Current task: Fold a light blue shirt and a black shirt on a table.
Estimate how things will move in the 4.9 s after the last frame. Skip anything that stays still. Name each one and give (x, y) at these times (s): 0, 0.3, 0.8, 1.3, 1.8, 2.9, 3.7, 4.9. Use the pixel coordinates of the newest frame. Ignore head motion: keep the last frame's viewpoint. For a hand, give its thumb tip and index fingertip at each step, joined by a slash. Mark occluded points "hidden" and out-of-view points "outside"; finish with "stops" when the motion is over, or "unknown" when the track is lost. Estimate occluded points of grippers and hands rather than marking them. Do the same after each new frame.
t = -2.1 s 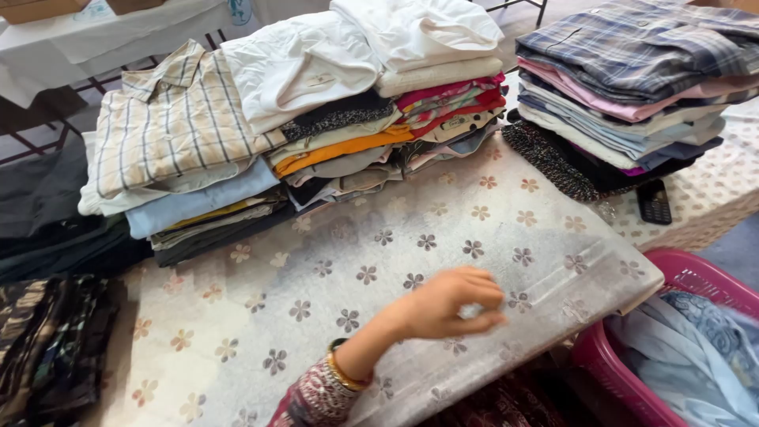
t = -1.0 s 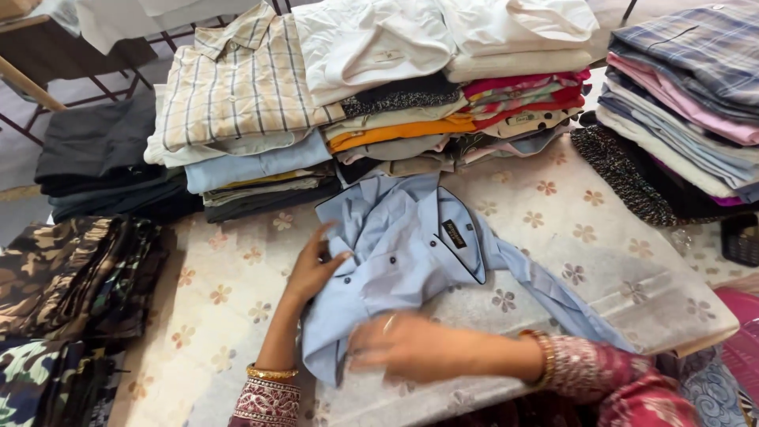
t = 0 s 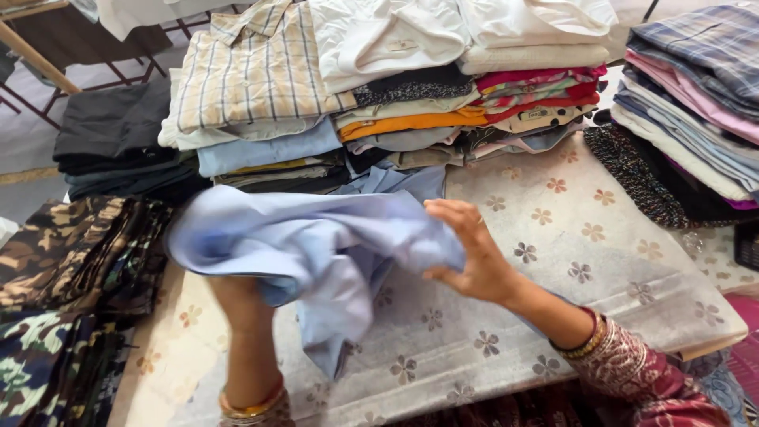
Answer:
light blue shirt: (326, 243) (284, 264) (177, 281) (272, 225) (327, 268) (341, 274) (297, 309) (373, 305)
left hand: (309, 268)/(307, 246) (254, 259)/(245, 231) (186, 296)/(174, 272) (129, 246)/(130, 225) (114, 263)/(111, 253) (278, 220)/(268, 200) (181, 340)/(172, 312) (272, 262)/(250, 215)
right hand: (417, 278)/(424, 215) (394, 283)/(392, 223) (398, 262)/(368, 200) (571, 128)/(573, 126) (499, 200)/(495, 149) (524, 160)/(519, 154) (458, 282)/(436, 255) (537, 208)/(547, 178)

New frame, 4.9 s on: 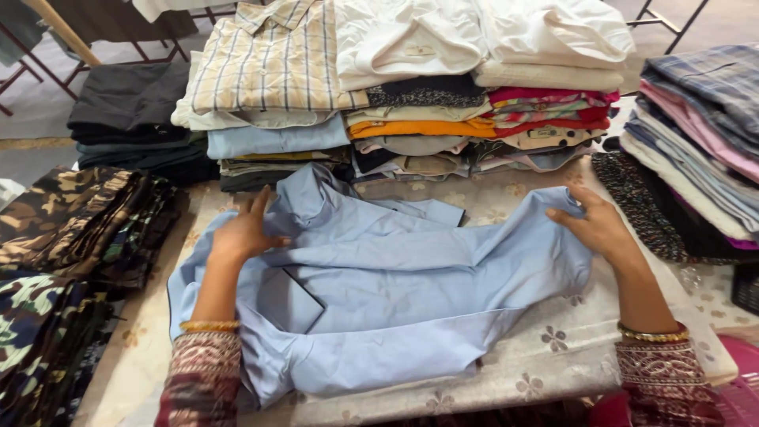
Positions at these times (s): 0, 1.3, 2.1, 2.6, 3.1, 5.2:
light blue shirt: (379, 291) (374, 253) (377, 246) (379, 248) (369, 263) (341, 255)
left hand: (284, 240)/(267, 192) (235, 364)/(249, 340) (264, 267)/(258, 249) (182, 307)/(185, 298) (189, 378)/(191, 356) (266, 373)/(257, 350)
right hand: (549, 214)/(561, 187) (617, 266)/(620, 258) (565, 260)/(568, 226) (598, 253)/(601, 237) (581, 304)/(579, 268) (542, 284)/(538, 263)

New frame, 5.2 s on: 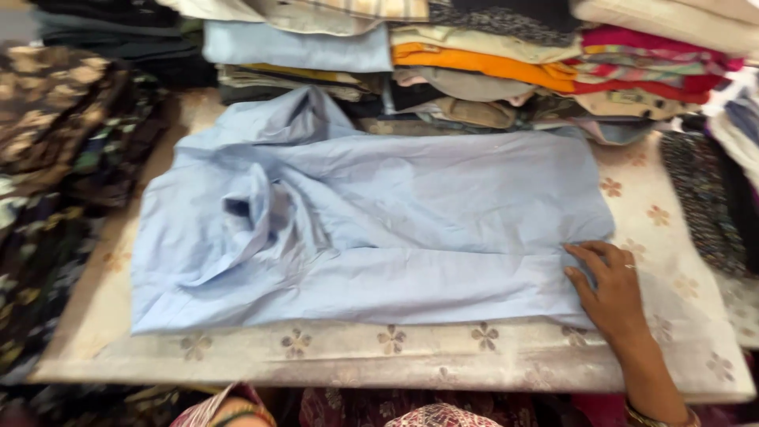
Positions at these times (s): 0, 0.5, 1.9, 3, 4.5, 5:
left hand: (267, 367)/(256, 332) (267, 191)/(252, 176) (184, 248)/(175, 251) (222, 277)/(214, 256) (181, 302)/(185, 279) unknown
right hand: (565, 270)/(566, 247) (559, 268)/(559, 245) (485, 152)/(504, 139) (574, 250)/(586, 223) (591, 278)/(600, 248) (630, 308)/(632, 288)

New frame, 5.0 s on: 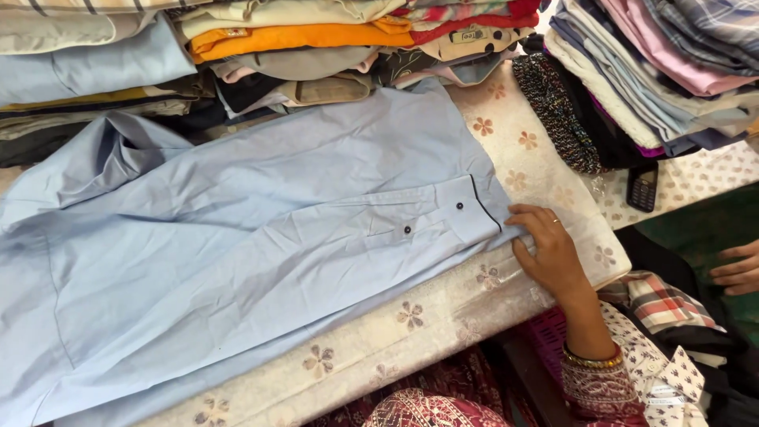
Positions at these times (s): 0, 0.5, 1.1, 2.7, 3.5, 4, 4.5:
light blue shirt: (243, 249) (243, 249) (243, 249) (247, 259) (251, 256) (244, 248) (265, 265)
right hand: (513, 241)/(510, 223) (514, 231)/(500, 221) (445, 288)/(424, 242) (335, 129)/(325, 125) unknown

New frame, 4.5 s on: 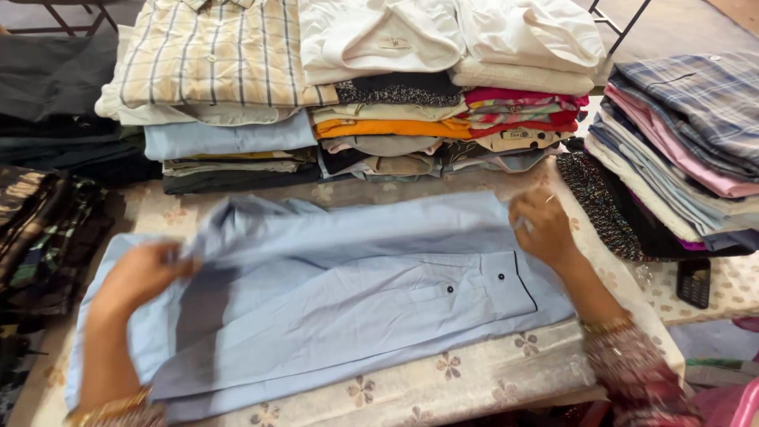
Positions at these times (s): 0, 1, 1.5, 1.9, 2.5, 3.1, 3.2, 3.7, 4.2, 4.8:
light blue shirt: (332, 297) (362, 293) (367, 283) (364, 279) (345, 275) (354, 278) (359, 277) (347, 284) (328, 283) (330, 287)
left hand: (199, 261)/(187, 254) (158, 318)/(169, 276) (130, 293)/(143, 281) (119, 281)/(132, 261) (280, 218)/(286, 208) (142, 308)/(147, 278) (104, 274)/(90, 254) (141, 250)/(130, 229) (128, 258)/(117, 243) (145, 261)/(133, 247)
right hand: (519, 213)/(518, 213) (502, 241)/(498, 220) (506, 210)/(514, 202) (505, 203)/(513, 193) (448, 245)/(447, 236) (473, 209)/(475, 201) (490, 198)/(497, 188) (535, 193)/(541, 181) (510, 200)/(526, 184) (503, 195)/(507, 185)

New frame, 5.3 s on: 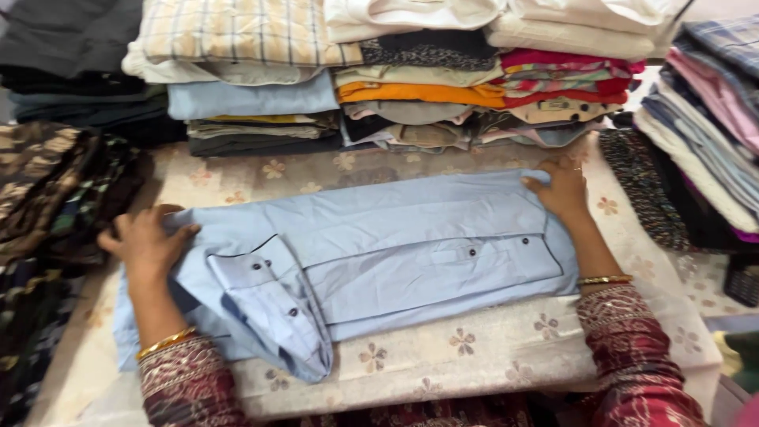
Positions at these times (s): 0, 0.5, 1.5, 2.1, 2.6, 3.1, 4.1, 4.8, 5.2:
light blue shirt: (362, 259) (366, 247) (367, 236) (366, 238) (368, 241) (364, 239) (362, 239) (374, 236) (364, 237)
left hand: (195, 228)/(170, 210) (196, 197)/(196, 179) (216, 213)/(220, 203) (215, 211)/(213, 210) (210, 210)/(210, 210) (209, 208)/(207, 206) (207, 207)/(206, 205) (206, 216)/(205, 206) (203, 203)/(207, 191)
right hand: (521, 182)/(539, 168) (505, 178)/(515, 161) (414, 209)/(417, 193) (513, 181)/(508, 170) (498, 185)/(494, 181) (509, 188)/(511, 184) (517, 209)/(508, 194) (523, 196)/(527, 185) (506, 168)/(512, 157)

